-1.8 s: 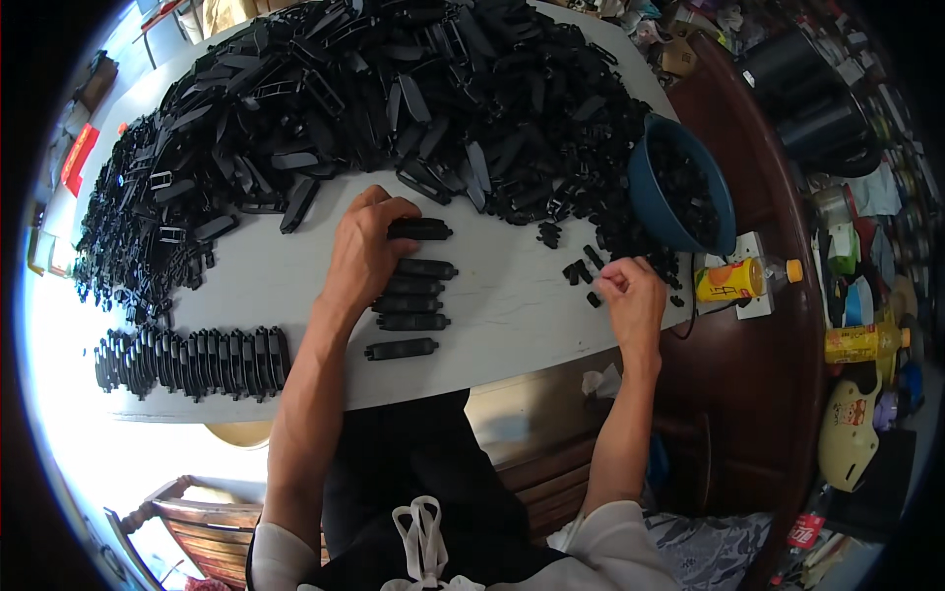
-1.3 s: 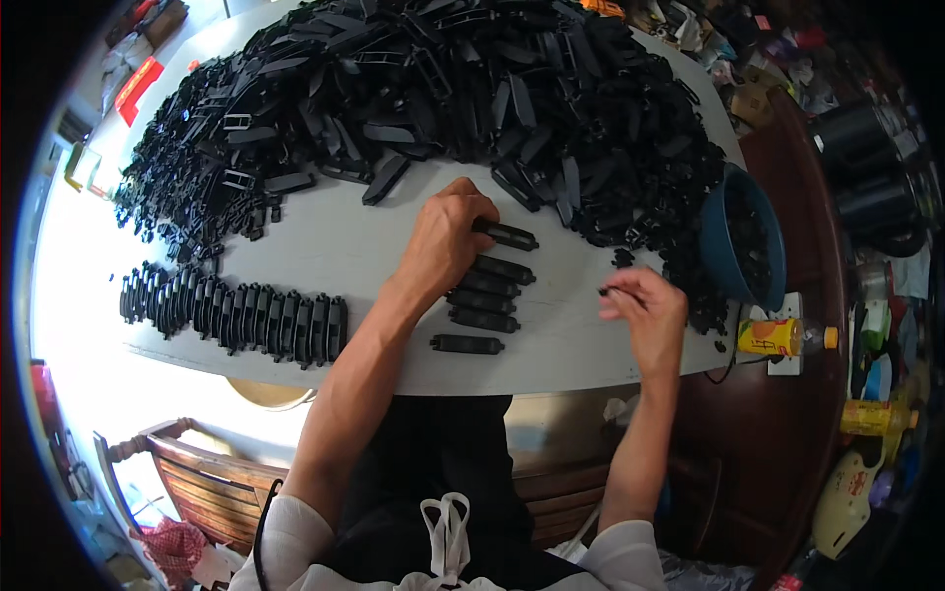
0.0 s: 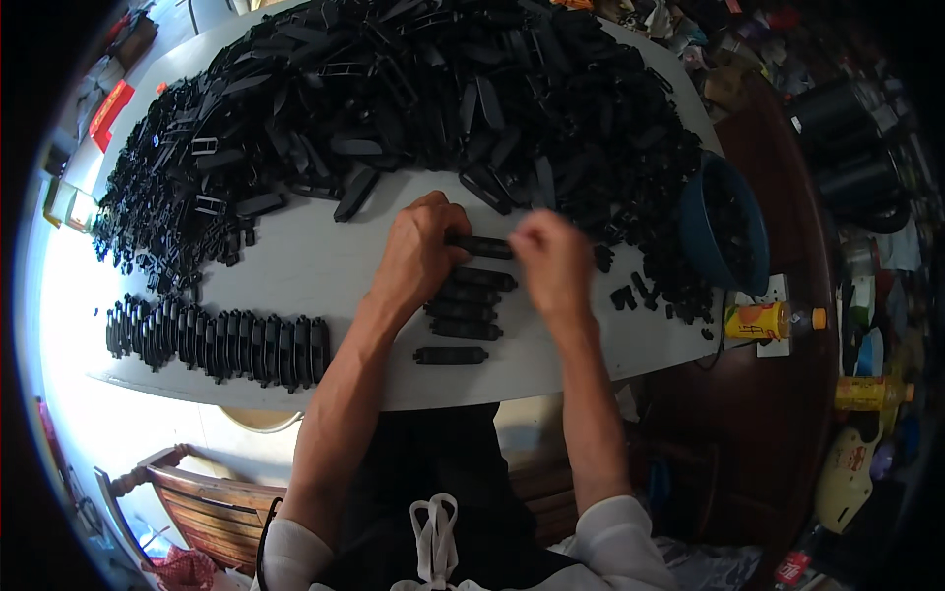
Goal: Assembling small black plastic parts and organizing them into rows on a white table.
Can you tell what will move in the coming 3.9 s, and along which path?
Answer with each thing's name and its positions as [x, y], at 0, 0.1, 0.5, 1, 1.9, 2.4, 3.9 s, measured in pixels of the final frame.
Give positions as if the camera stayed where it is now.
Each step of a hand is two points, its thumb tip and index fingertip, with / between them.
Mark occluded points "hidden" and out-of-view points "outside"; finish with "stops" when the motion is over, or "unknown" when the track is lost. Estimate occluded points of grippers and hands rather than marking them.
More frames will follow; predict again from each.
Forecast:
black oblong plastic housing: [481, 247] [491, 246] [488, 246] [479, 245] [473, 262] stops
black oblong plastic housing: hidden hidden hidden hidden hidden [471, 192] [495, 234]
left hand: [460, 258]/[459, 234] [463, 251]/[471, 229] [466, 256]/[465, 231] [468, 256]/[468, 231] [440, 256]/[475, 248] [459, 215]/[456, 182] [465, 240]/[475, 217]
right hand: [517, 238]/[527, 237] [605, 249]/[611, 246] [574, 263]/[583, 254] [506, 242]/[505, 235] [508, 254]/[508, 250] [481, 215]/[486, 215] [545, 222]/[538, 214]

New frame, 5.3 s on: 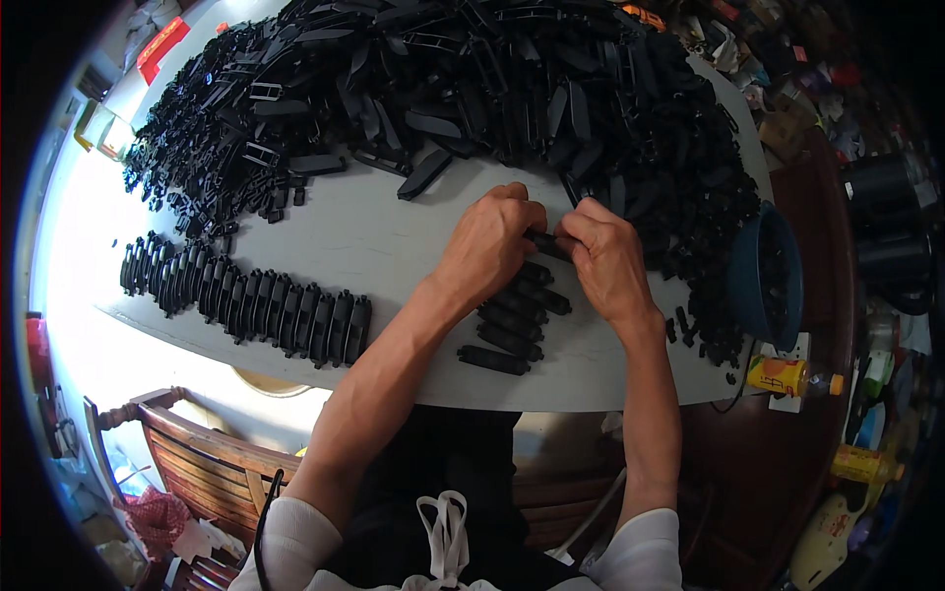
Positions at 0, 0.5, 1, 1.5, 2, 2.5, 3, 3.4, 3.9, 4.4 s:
black oblong plastic housing: [546, 244] [548, 247] [550, 251] [535, 246] [544, 253] [544, 254] [533, 247] [531, 252] [537, 248] [531, 268]
left hand: [521, 243]/[535, 226] [520, 245]/[535, 227] [520, 246]/[537, 229] [510, 248]/[528, 229] [508, 246]/[525, 226] [511, 249]/[530, 230] [515, 248]/[524, 225] [519, 248]/[525, 226] [518, 247]/[528, 227] [417, 174]/[422, 155]
right hand: [568, 239]/[568, 233] [585, 239]/[570, 235] [589, 245]/[577, 244] [555, 248]/[548, 249] [654, 335]/[666, 338] [641, 302]/[649, 299] [551, 244]/[549, 237] [538, 234]/[546, 237] [540, 244]/[565, 241] [521, 261]/[541, 256]

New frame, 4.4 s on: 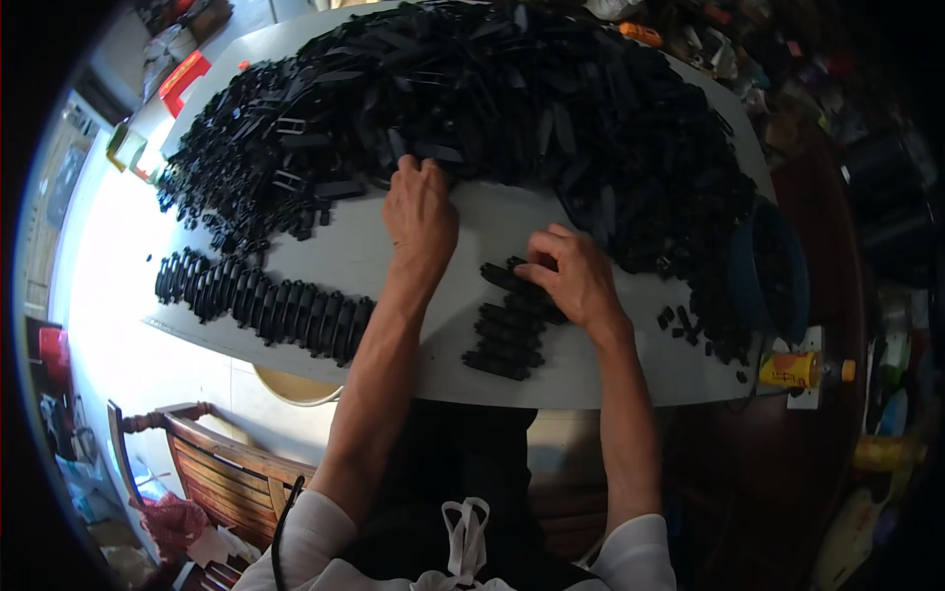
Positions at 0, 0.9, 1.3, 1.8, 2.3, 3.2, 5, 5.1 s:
left hand: [428, 196]/[432, 179] [505, 245]/[510, 221] [515, 253]/[520, 232] [521, 247]/[519, 231] [509, 250]/[516, 229] [507, 254]/[513, 233] [515, 256]/[519, 233] [515, 256]/[520, 233]
right hand: [524, 270]/[542, 264] [653, 296]/[654, 297] [556, 240]/[558, 241] [533, 234]/[535, 234] [526, 234]/[535, 234] [686, 298]/[692, 288] [562, 249]/[555, 235] [563, 249]/[554, 236]

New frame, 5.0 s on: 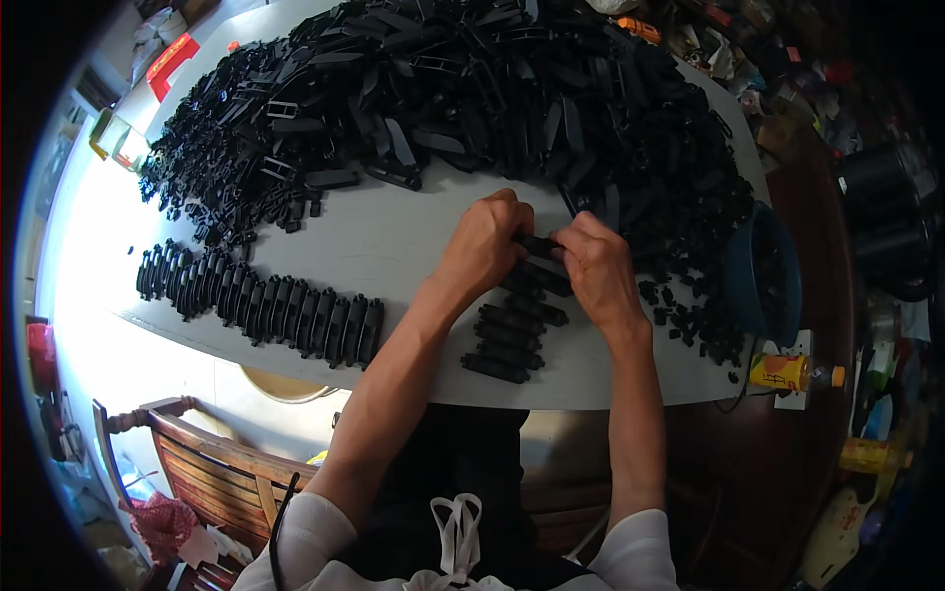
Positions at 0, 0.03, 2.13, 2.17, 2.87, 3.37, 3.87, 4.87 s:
black oblong plastic housing: [518, 287] [518, 287] hidden hidden [511, 305] [479, 309] stops
black oblong plastic housing: [545, 278] [545, 278] [545, 278] [545, 278] [529, 316] [497, 323] stops
black oblong plastic housing: [539, 247] [538, 247] [559, 272] [561, 272] [546, 315] [515, 321] [510, 335] [510, 329]
black oblong plastic housing: [536, 309] [536, 309] [536, 309] [536, 309] [495, 324] [464, 323] stops
black oblong plastic housing: [511, 321] [511, 321] hidden hidden [477, 308] hidden hidden [444, 307]
black oblong plastic housing: [506, 335] [506, 335] hidden hidden [461, 313] hidden hidden [425, 313]
left hand: [513, 253]/[519, 230] [514, 253]/[520, 230] [491, 328]/[512, 293] [488, 351]/[510, 315] [445, 353]/[448, 304] [443, 348]/[439, 300] [491, 343]/[508, 301] [598, 298]/[612, 284]
right hand: [562, 248]/[556, 233] [563, 247]/[555, 234] [578, 274]/[584, 269] [578, 275]/[584, 270] [552, 317]/[564, 321] [515, 324]/[526, 328] [588, 233]/[607, 207] [647, 315]/[653, 306]

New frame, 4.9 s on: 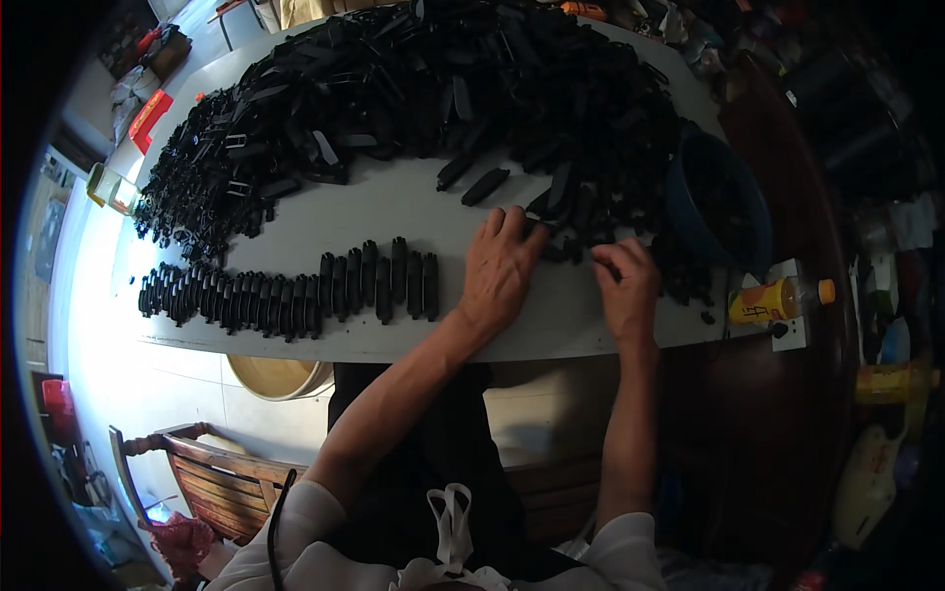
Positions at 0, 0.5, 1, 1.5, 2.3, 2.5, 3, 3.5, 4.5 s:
black oblong plastic housing: hidden [537, 275] [530, 268] [521, 301] [514, 299] [512, 301] [519, 301] [520, 297] [508, 299]
left hand: [527, 250]/[539, 234] [509, 281]/[524, 259] [538, 287]/[541, 236] [518, 313]/[512, 292] [518, 316]/[515, 295] [518, 317]/[512, 298] [517, 315]/[514, 298] [514, 322]/[516, 300] [510, 313]/[513, 290]
right hand: [592, 264]/[595, 253] [588, 279]/[588, 262] [577, 286]/[583, 268] [554, 309]/[551, 290] [556, 306]/[546, 295] [551, 307]/[544, 296] [554, 304]/[553, 302] [549, 310]/[544, 306] [556, 294]/[556, 290]

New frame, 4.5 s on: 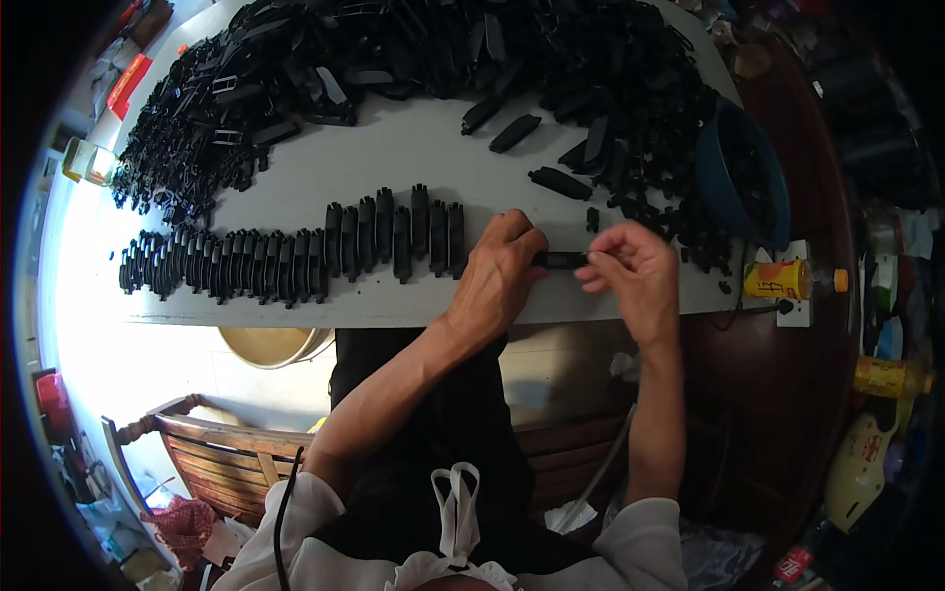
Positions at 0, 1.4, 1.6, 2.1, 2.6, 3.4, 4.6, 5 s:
black oblong plastic housing: [558, 260] [557, 258] [562, 257] [515, 233] [494, 228] stops
black oblong plastic housing: [561, 183] [561, 183] [561, 183] [561, 183] [567, 185] [590, 243] [580, 261] [575, 263]
small black plastic clip: [592, 219] [592, 219] [592, 219] [592, 219] [603, 218] [627, 250] [608, 261] hidden
left hand: [535, 271]/[541, 247] [516, 254]/[529, 242] [514, 254]/[528, 240] [462, 177]/[495, 153] [539, 187]/[553, 169] [581, 255]/[588, 217] [562, 269]/[572, 247] [561, 273]/[570, 253]
right hand: [588, 253]/[589, 250] [618, 249]/[621, 246] [602, 225]/[607, 217] [499, 261]/[513, 241] [590, 222]/[597, 210] [613, 255]/[619, 237] [582, 262]/[597, 252] [589, 269]/[601, 263]

